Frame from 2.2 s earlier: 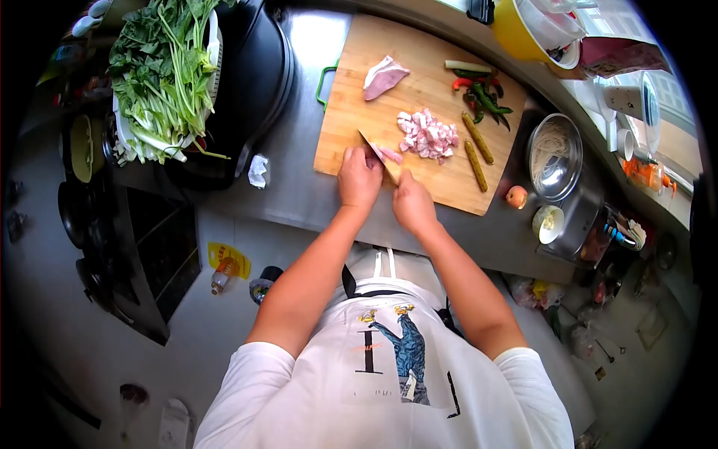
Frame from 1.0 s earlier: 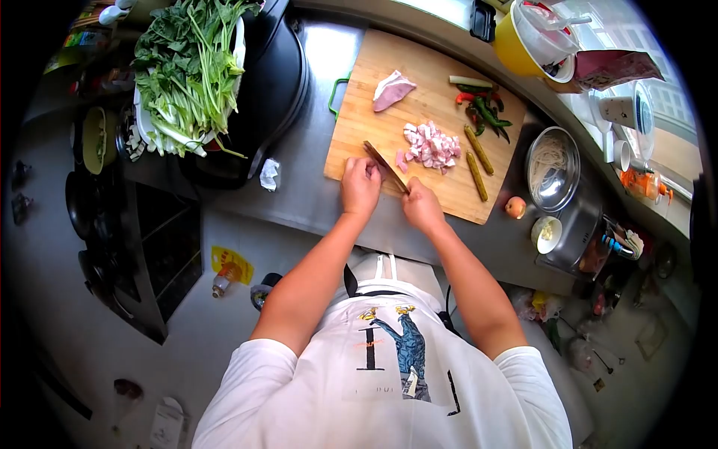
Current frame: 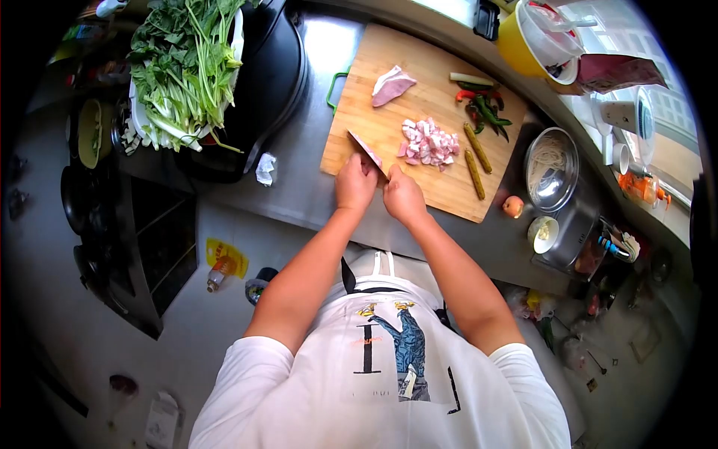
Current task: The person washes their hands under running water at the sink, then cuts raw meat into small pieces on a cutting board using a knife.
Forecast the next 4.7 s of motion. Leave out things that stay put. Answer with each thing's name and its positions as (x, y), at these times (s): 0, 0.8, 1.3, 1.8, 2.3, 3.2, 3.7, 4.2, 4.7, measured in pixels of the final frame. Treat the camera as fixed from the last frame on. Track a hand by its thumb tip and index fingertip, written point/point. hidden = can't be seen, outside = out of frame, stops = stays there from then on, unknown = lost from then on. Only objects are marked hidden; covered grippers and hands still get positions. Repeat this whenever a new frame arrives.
cleaver with blue handle: (369, 156) (411, 150) (392, 159) (383, 146) (387, 162) (384, 171) (411, 167) (390, 161) (397, 162)
small strip of raw pork: (366, 164) (365, 164) (377, 152) (375, 150) (373, 150) (368, 155) hidden hidden hidden
left hand: (371, 166)/(365, 165) (384, 159)/(375, 158) (379, 150)/(373, 150) (377, 152)/(371, 152) (378, 152)/(368, 152) (371, 158)/(367, 159) (371, 157)/(365, 160) (345, 151)/(344, 149) (399, 94)/(380, 90)
right hand: (389, 183)/(393, 179) (418, 181)/(423, 184) (401, 191)/(409, 190) (398, 174)/(397, 167) (402, 193)/(405, 193) (397, 202)/(399, 200) (413, 198)/(417, 199) (395, 193)/(396, 193) (397, 193)/(401, 193)

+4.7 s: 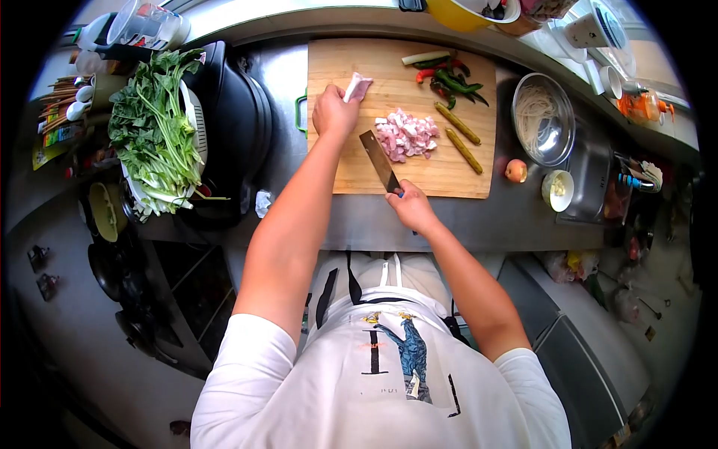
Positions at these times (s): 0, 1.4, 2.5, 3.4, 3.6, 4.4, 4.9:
cleaver with blue handle: (380, 163) (336, 143) (353, 148) (349, 169) (339, 161) (353, 179) (337, 163)
large chunk of raw pork: (355, 90) (338, 153) (330, 163) stops
left hand: (359, 98)/(341, 100) (342, 156)/(338, 157) (333, 163)/(327, 157) (332, 168)/(328, 168) stops
right hand: (388, 194)/(394, 192) (361, 169)/(366, 164) (370, 176)/(373, 171) (373, 194)/(375, 186) (365, 185)/(367, 178) (372, 208)/(377, 202) (360, 192)/(361, 183)

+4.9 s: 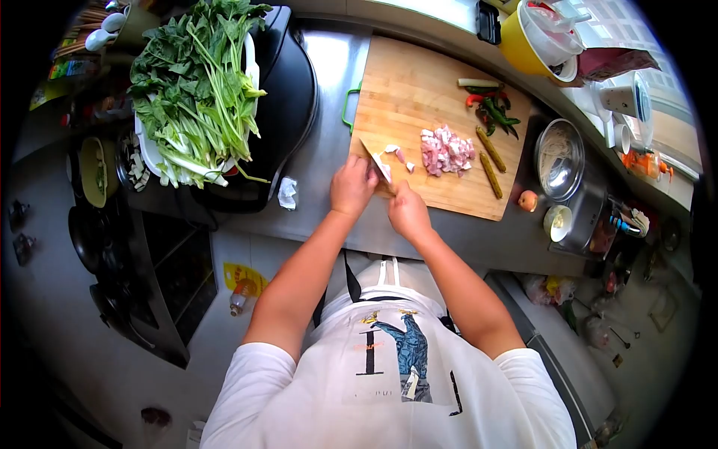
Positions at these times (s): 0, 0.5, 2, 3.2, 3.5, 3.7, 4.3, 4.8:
cleaver with blue handle: (377, 164) (383, 171) (363, 163) (393, 175) (380, 161) (391, 173) (380, 156) (399, 161)
right hand: (396, 197)/(397, 189) (403, 199)/(404, 192) (384, 187)/(386, 182) (410, 203)/(416, 197) (399, 185)/(404, 180) (409, 200)/(411, 196) (399, 186)/(401, 180) (416, 192)/(415, 187)

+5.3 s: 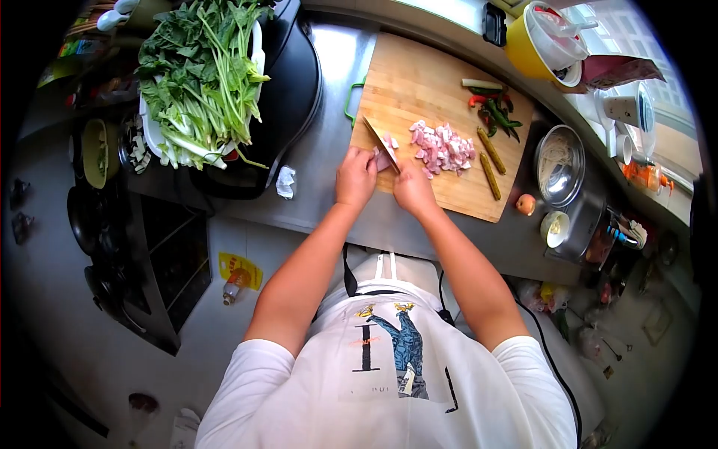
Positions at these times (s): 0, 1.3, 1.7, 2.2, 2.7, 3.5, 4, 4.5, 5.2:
cleaver with blue handle: (383, 146) (383, 158) (378, 148) (385, 165) (385, 176) (380, 161) (387, 166) (385, 164) (379, 153)
large chunk of raw pork: (380, 159) (375, 157) (374, 159) (372, 160) (369, 163) (362, 157) (373, 159) stops
right hand: (399, 173)/(399, 169) (396, 189)/(397, 183) (394, 176)/(394, 172) (399, 199)/(401, 194) (397, 207)/(400, 199) (398, 189)/(400, 183) (399, 197)/(401, 191) (395, 193)/(398, 189) (397, 179)/(396, 177)

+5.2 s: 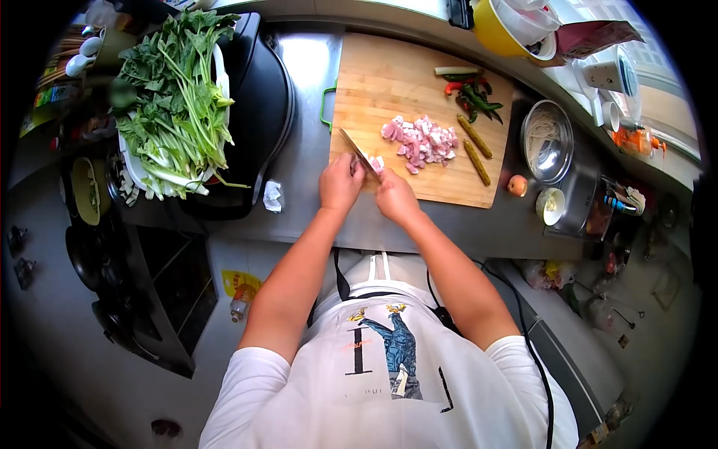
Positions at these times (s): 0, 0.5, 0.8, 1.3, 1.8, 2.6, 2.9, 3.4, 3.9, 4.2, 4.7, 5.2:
cleaver with blue handle: (360, 155) (374, 155) (360, 166) (360, 162) (355, 157) (361, 166) (367, 175) (427, 138) (434, 164) (437, 178) (466, 170) (422, 147)
pile of diced pork: (422, 141) (422, 141) (422, 141) (422, 141) (422, 141) (422, 141) (422, 141) (422, 141) (422, 141) (422, 141) (416, 142) (409, 128)
left hand: (361, 162)/(353, 162) (351, 168)/(345, 159) (355, 165)/(349, 160) (356, 164)/(350, 159) (355, 164)/(349, 162) (356, 166)/(350, 166) (355, 164)/(350, 164) (392, 148)/(394, 147) (421, 148)/(409, 142) (428, 143)/(417, 142) (402, 161)/(391, 107) (404, 143)/(400, 104)
right hand: (381, 179)/(380, 176) (385, 189)/(390, 190) (371, 198)/(376, 194) (373, 194)/(376, 191) (372, 188)/(376, 184) (378, 194)/(379, 188) (384, 203)/(386, 200) (431, 172)/(434, 170) (449, 181)/(459, 169) (447, 193)/(454, 178) (457, 189)/(462, 185) (415, 165)/(423, 163)

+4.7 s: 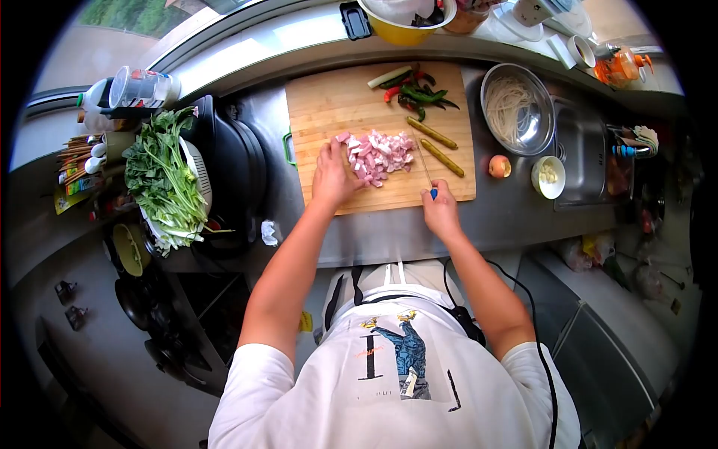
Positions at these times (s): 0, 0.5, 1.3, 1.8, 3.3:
cleaver with blue handle: (425, 168) (375, 160) (402, 174) (405, 168) (410, 177)
pile of diced pork: (378, 156) (366, 145) (344, 128) stops
left hand: (362, 179)/(334, 135) (360, 162)/(344, 129) (376, 190)/(371, 178) (353, 167)/(354, 160) (326, 273)/(331, 271)
right hand: (423, 190)/(431, 185) (374, 179)/(385, 175) (402, 206)/(410, 200) (416, 205)/(426, 189) (410, 235)/(411, 228)

